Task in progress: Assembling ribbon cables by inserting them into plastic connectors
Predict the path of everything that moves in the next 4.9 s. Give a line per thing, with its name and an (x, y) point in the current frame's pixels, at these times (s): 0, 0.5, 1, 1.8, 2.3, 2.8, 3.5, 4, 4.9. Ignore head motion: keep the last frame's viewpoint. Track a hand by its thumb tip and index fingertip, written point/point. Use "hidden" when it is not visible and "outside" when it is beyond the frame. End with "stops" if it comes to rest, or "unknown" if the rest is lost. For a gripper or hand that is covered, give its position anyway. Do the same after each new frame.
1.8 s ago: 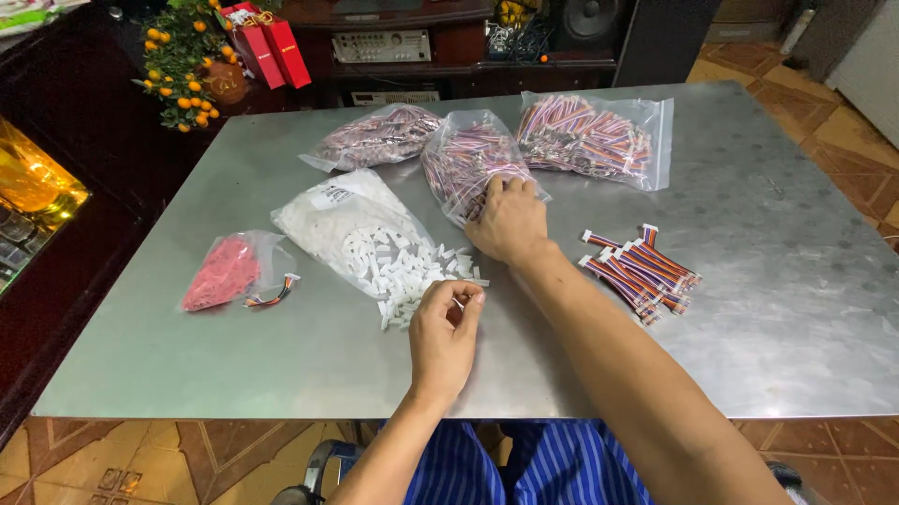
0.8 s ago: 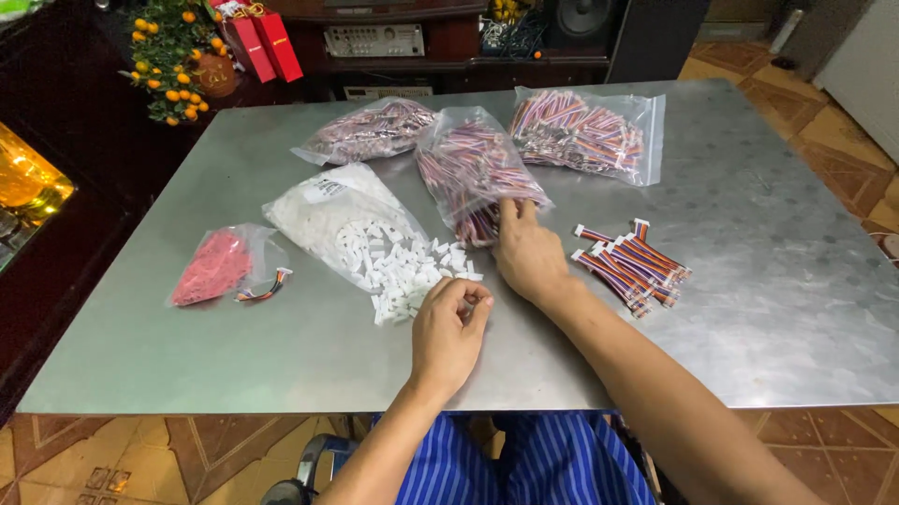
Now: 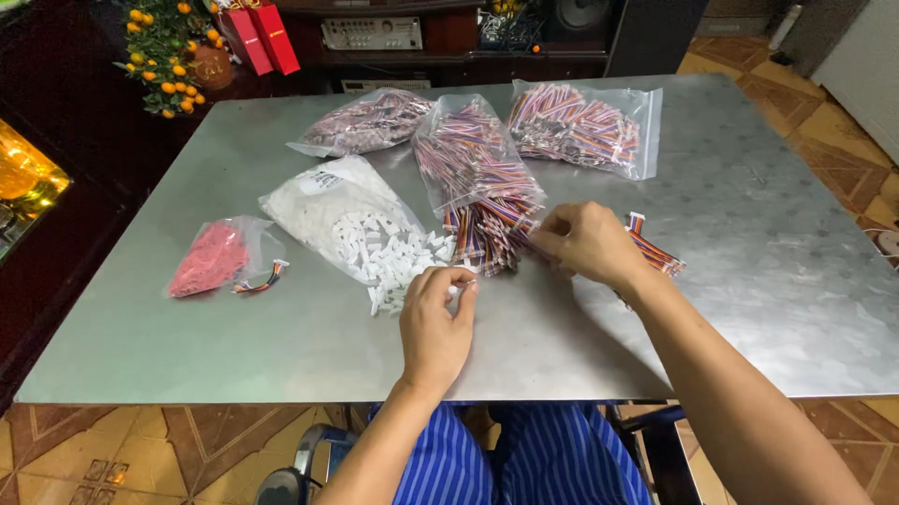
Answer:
multicolored ribbon cable: hidden hidden hidden (509, 287) (515, 299) (530, 335) (535, 360) (540, 306) (532, 294)
small white plastic connector: hidden hidden hidden hidden hidden hidden hidden (430, 311) (506, 282)
left hand: (473, 288)/(472, 283) (477, 303)/(476, 301) (480, 302)/(480, 300) (508, 319)/(510, 322) (511, 326)/(515, 342) (518, 311)/(515, 303) (525, 327)/(523, 329) (462, 324)/(435, 307) (501, 282)/(505, 268)
right hand: (534, 245)/(542, 242) (544, 274)/(554, 235) (543, 271)/(552, 245) (502, 306)/(501, 303) (503, 312)/(504, 314) (521, 319)/(531, 333) (515, 334)/(534, 357) (531, 302)/(534, 312) (523, 292)/(522, 297)

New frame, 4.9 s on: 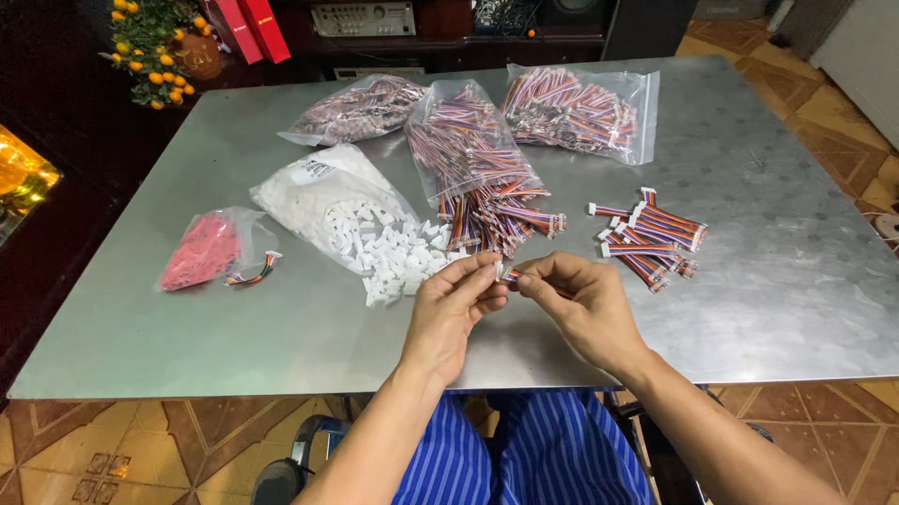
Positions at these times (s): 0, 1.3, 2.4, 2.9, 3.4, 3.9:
multicolored ribbon cable: (525, 282) (538, 297) (529, 292) (527, 298) (526, 293) (521, 293)
small white plastic connector: (499, 271) (513, 288) (506, 288) (503, 292) (503, 288) (499, 285)
left hand: (494, 271)/(498, 256) (509, 292)/(512, 272) (501, 292)/(506, 276) (500, 297)/(506, 281) (501, 292)/(504, 277) (496, 277)/(502, 274)
right hand: (516, 280)/(515, 285) (523, 295)/(526, 305) (516, 296)/(520, 304) (517, 300)/(515, 305) (514, 306)/(519, 308) (506, 299)/(513, 304)

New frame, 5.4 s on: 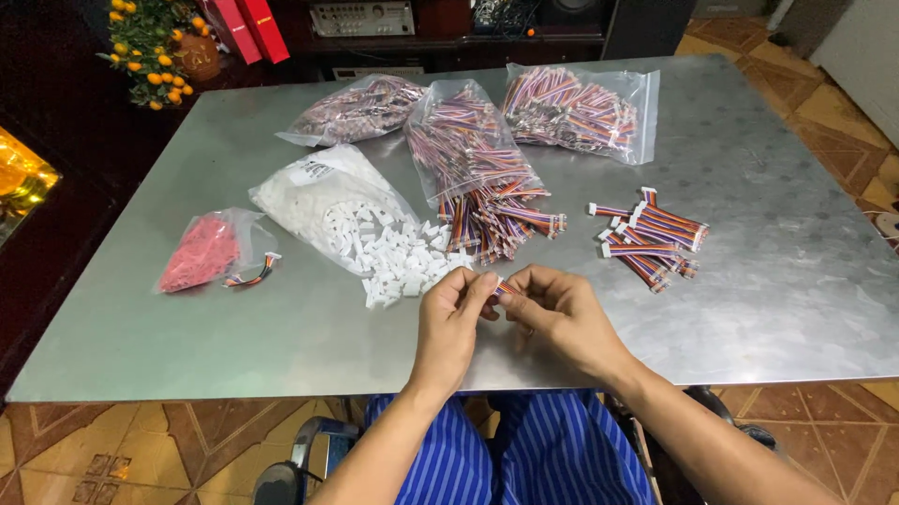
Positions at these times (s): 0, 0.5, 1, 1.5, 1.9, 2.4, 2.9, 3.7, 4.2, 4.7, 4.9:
multicolored ribbon cable: (513, 293) (513, 288) (512, 293) (616, 250) (616, 255) (618, 263) stops
multicolored ribbon cable: (534, 217) (534, 217) (534, 217) (534, 217) (532, 214) (508, 266) (522, 294) (515, 328) (503, 308) (533, 275) (530, 276)
small white plastic connector: (497, 283) (502, 278) (502, 284) (588, 241) stops
left hand: (495, 273)/(498, 298) (501, 273)/(507, 298) (494, 276)/(497, 301) (483, 277)/(489, 273) (480, 283)/(486, 282) (500, 298)/(504, 296) (511, 323)/(517, 320) (510, 295)/(502, 298) (493, 286)/(489, 299) (438, 301)/(424, 280) (450, 290)/(442, 273)
right hand: (497, 298)/(500, 304) (504, 292)/(503, 303) (506, 296)/(503, 308) (592, 254)/(602, 239) (535, 217)/(535, 211) (497, 290)/(499, 285) (510, 291)/(511, 293) (498, 312)/(520, 334) (494, 301)/(494, 314) (522, 271)/(523, 279) (520, 273)/(521, 281)

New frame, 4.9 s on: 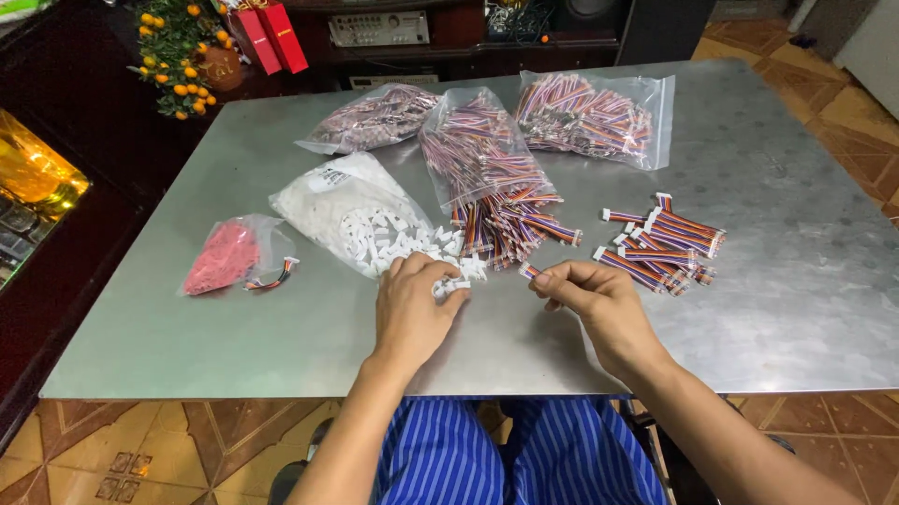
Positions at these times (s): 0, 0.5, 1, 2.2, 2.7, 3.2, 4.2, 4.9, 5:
multicolored ribbon cable: (544, 282) (539, 280) (540, 280) (541, 292) (541, 293) (535, 289) (534, 290) (522, 294) (522, 293)
small white plastic connector: (452, 286) (509, 286) (509, 273) (519, 282) stops
left hand: (464, 295)/(456, 278) (512, 293)/(512, 279) (506, 270)/(514, 257) (514, 276)/(520, 264) (517, 284)/(522, 267) (509, 289)/(515, 271) (509, 279)/(515, 269) (513, 281)/(519, 295) (511, 280)/(516, 297)
right hand: (534, 279)/(534, 287) (527, 282)/(528, 290) (532, 280)/(531, 289) (532, 287)/(530, 301) (529, 290)/(533, 301) (530, 295)/(531, 297) (524, 296)/(529, 301) (518, 289)/(515, 298) (517, 289)/(516, 300)

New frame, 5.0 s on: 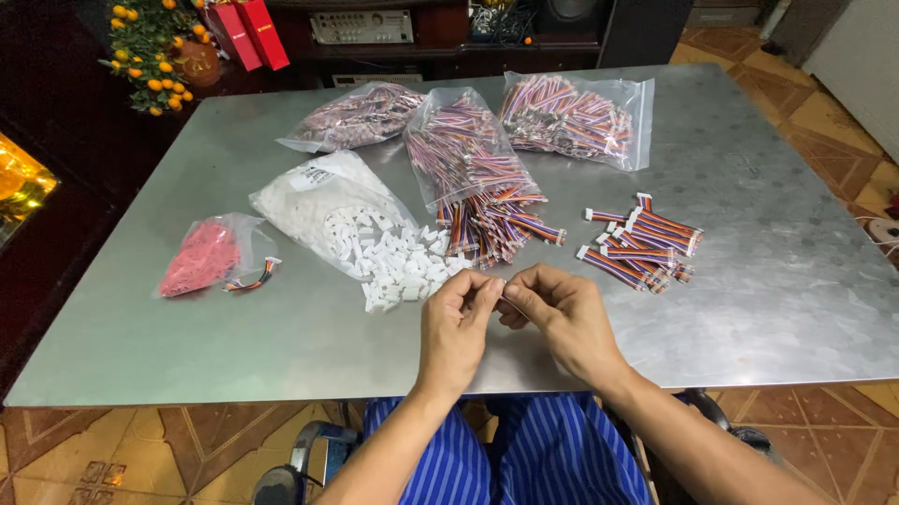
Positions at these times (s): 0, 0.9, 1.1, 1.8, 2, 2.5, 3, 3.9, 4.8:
multicolored ribbon cable: (537, 227) (537, 227) (537, 227) (538, 228) (549, 229) (514, 270) (526, 298) (505, 315) (528, 279)
left hand: (498, 280)/(502, 296) (493, 273)/(497, 295) (492, 274)/(496, 294) (481, 289)/(483, 283) (481, 289)/(485, 284) (507, 305)/(510, 306) (522, 327)/(526, 331) (494, 297)/(488, 306) (447, 289)/(439, 284)
right hand: (504, 288)/(502, 299) (502, 299)/(507, 305) (504, 297)/(504, 305) (544, 240)/(552, 225) (554, 231)/(556, 229) (495, 298)/(494, 294) (515, 292)/(517, 295) (499, 309)/(499, 319) (523, 282)/(524, 287)

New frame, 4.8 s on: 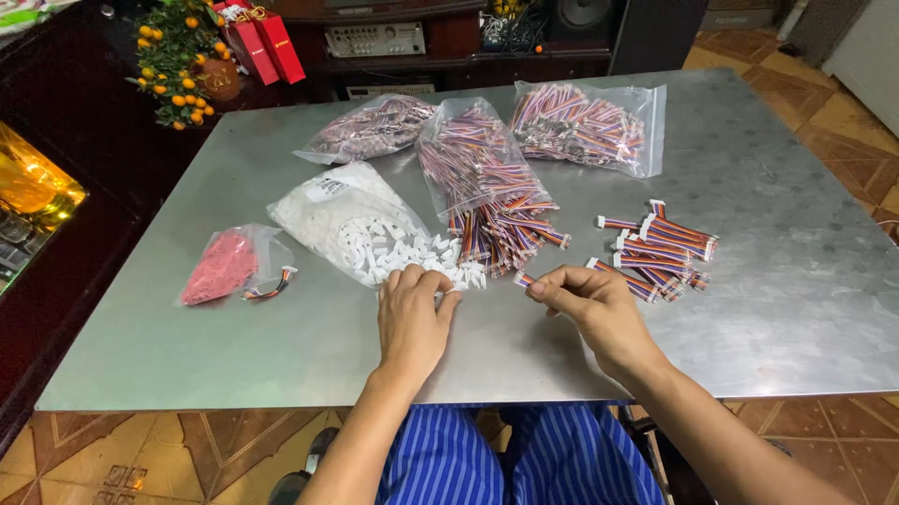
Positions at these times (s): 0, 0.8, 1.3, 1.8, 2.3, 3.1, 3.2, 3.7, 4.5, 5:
multicolored ribbon cable: (537, 288) (530, 291) (533, 288) (528, 296) (533, 296) (534, 302) (532, 301) (528, 306) (525, 299) (517, 304)
left hand: (457, 297)/(448, 292) (508, 296)/(505, 279) (495, 282)/(496, 277) (499, 283)/(505, 268) (502, 288)/(509, 274) (504, 301)/(512, 282) (507, 304)/(513, 284) (503, 303)/(509, 285) (501, 291)/(508, 279) (501, 287)/(508, 297)
right hand: (532, 289)/(533, 295) (524, 293)/(523, 300) (528, 288)/(528, 295) (521, 298)/(523, 305) (528, 299)/(527, 308) (522, 303)/(526, 306) (525, 300)/(525, 307) (516, 305)/(519, 313) (521, 308)/(525, 313) (513, 305)/(515, 314)

